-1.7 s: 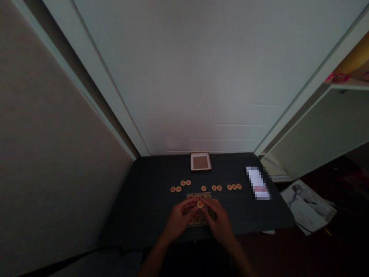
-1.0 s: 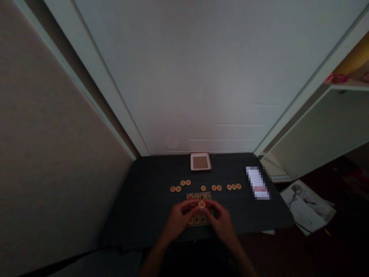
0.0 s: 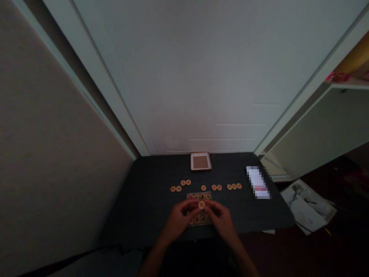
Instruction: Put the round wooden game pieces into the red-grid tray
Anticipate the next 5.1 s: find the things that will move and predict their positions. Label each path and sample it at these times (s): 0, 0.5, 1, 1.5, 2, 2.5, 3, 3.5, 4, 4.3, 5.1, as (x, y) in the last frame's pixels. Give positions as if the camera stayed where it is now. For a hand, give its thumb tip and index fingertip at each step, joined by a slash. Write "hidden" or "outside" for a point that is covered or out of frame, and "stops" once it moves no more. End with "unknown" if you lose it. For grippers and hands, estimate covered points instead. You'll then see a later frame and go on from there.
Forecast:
round wooden game piece: (202, 205) (202, 206) (203, 206) (202, 205) (200, 207) (201, 206) (204, 205) (209, 204) (212, 200) stops
left hand: (201, 209)/(202, 203) (202, 209)/(204, 203) (203, 209)/(204, 205) (202, 208)/(202, 204) (202, 206)/(200, 206) (200, 208)/(203, 203) (199, 209)/(200, 205) (186, 204)/(187, 201) (188, 204)/(191, 198) (193, 206)/(197, 199) (193, 209)/(197, 199)
right hand: (205, 208)/(202, 202) (205, 209)/(202, 203) (205, 209)/(203, 203) (204, 210)/(202, 202) (201, 215)/(199, 205) (202, 211)/(200, 202) (204, 209)/(203, 203) (208, 206)/(208, 203) (212, 202)/(211, 199) (211, 203)/(211, 196) (213, 199)/(210, 196)

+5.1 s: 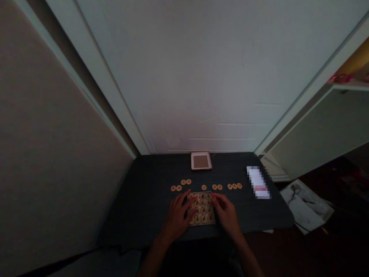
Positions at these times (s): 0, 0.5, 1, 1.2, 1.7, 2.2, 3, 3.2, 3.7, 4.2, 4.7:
round wooden game piece: (214, 199) (214, 199) (213, 197) (211, 198) (209, 197) (204, 197) stops
right hand: (214, 199)/(211, 195) (212, 200)/(213, 196) (214, 198)/(212, 194) (210, 201)/(210, 196) (210, 197)/(208, 195) (204, 197)/(203, 196) (206, 202)/(202, 199) (206, 203)/(201, 199) (205, 204)/(200, 199) (207, 204)/(202, 200) (218, 201)/(215, 197)

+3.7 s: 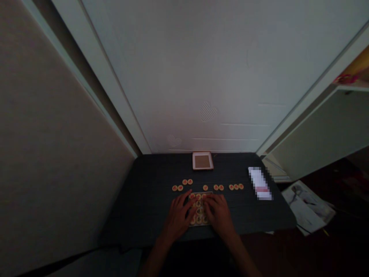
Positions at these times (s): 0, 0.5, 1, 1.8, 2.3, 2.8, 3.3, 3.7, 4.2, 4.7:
round wooden game piece: (205, 188) (205, 188) (205, 188) (205, 188) (205, 188) (206, 186) (205, 183) (205, 183) (204, 181) (207, 199)
left hand: (194, 209)/(199, 198) (194, 208)/(199, 198) (183, 199)/(187, 192) (177, 192)/(178, 184) (187, 186)/(190, 181) (208, 187)/(209, 183) (206, 186)/(207, 183) (206, 186)/(206, 184) (206, 183)/(206, 180) (209, 201)/(209, 196)
right hand: (207, 204)/(202, 199) (209, 205)/(204, 201) (219, 201)/(216, 198) (222, 201)/(219, 199) (222, 201)/(219, 199) (223, 201)/(219, 199) (223, 201)/(219, 199) (223, 200)/(219, 199) (223, 201)/(219, 199) (221, 207)/(217, 200)

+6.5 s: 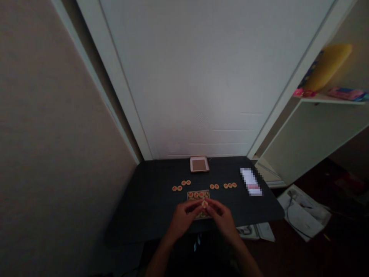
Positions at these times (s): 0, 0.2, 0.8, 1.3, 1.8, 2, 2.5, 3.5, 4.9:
round wooden game piece: (205, 204) (207, 204) (214, 199) (216, 196) (215, 196) (212, 195) (209, 193) stops
left hand: (203, 207)/(206, 201) (200, 206)/(202, 203) (187, 201)/(189, 197) (186, 202)/(188, 199) (186, 202)/(188, 199) (186, 202)/(188, 199) (186, 202)/(188, 199) (186, 201)/(187, 199) (180, 190)/(182, 183)
right hand: (207, 208)/(204, 200) (207, 207)/(208, 202) (214, 199)/(215, 199) (217, 197)/(217, 196) (213, 199)/(216, 197) (213, 198)/(213, 198) (210, 196)/(210, 195) (209, 199)/(206, 195) (218, 192)/(216, 191)

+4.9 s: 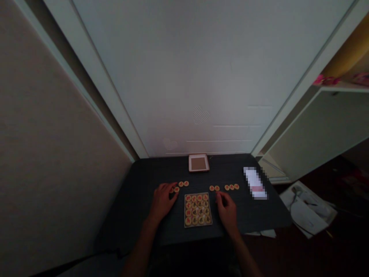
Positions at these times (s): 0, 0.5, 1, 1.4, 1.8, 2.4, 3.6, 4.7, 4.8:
round wooden game piece: (176, 189) (181, 189) (187, 192) (191, 196) (199, 203) (202, 204) (203, 203) (213, 204) (213, 204)
left hand: (177, 193)/(179, 184) (183, 192)/(182, 185) (189, 195)/(187, 188) (195, 201)/(191, 191) (202, 209)/(200, 199) (203, 208)/(205, 201) (201, 208)/(203, 199) (190, 207)/(199, 201) (190, 207)/(200, 201)
right hand: (219, 196)/(216, 194) (219, 196)/(216, 194) (219, 196)/(216, 194) (218, 195)/(215, 194) (210, 201)/(207, 200) (205, 205)/(205, 204) (204, 205)/(202, 199) (213, 204)/(212, 202) (214, 204)/(212, 202)

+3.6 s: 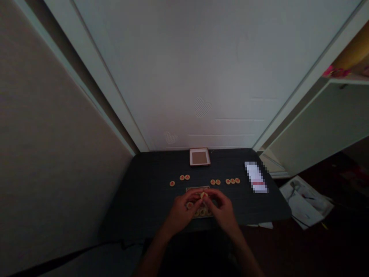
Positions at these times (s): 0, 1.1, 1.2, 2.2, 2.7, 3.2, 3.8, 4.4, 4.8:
round wooden game piece: (204, 196) (214, 197) (214, 197) (204, 199) (195, 196) stops
left hand: (202, 201)/(204, 192) (191, 200)/(200, 194) (191, 200)/(201, 194) (185, 195)/(191, 191) (186, 202)/(195, 192) (185, 204)/(195, 193) (184, 203)/(194, 193) (187, 201)/(193, 195) (188, 203)/(196, 197)
right hand: (205, 198)/(203, 193) (214, 197)/(213, 195) (215, 197)/(213, 195) (204, 200)/(203, 198) (198, 198)/(195, 197) (198, 197)/(196, 198) (203, 205)/(195, 199) (214, 200)/(207, 195) (229, 195)/(225, 191)

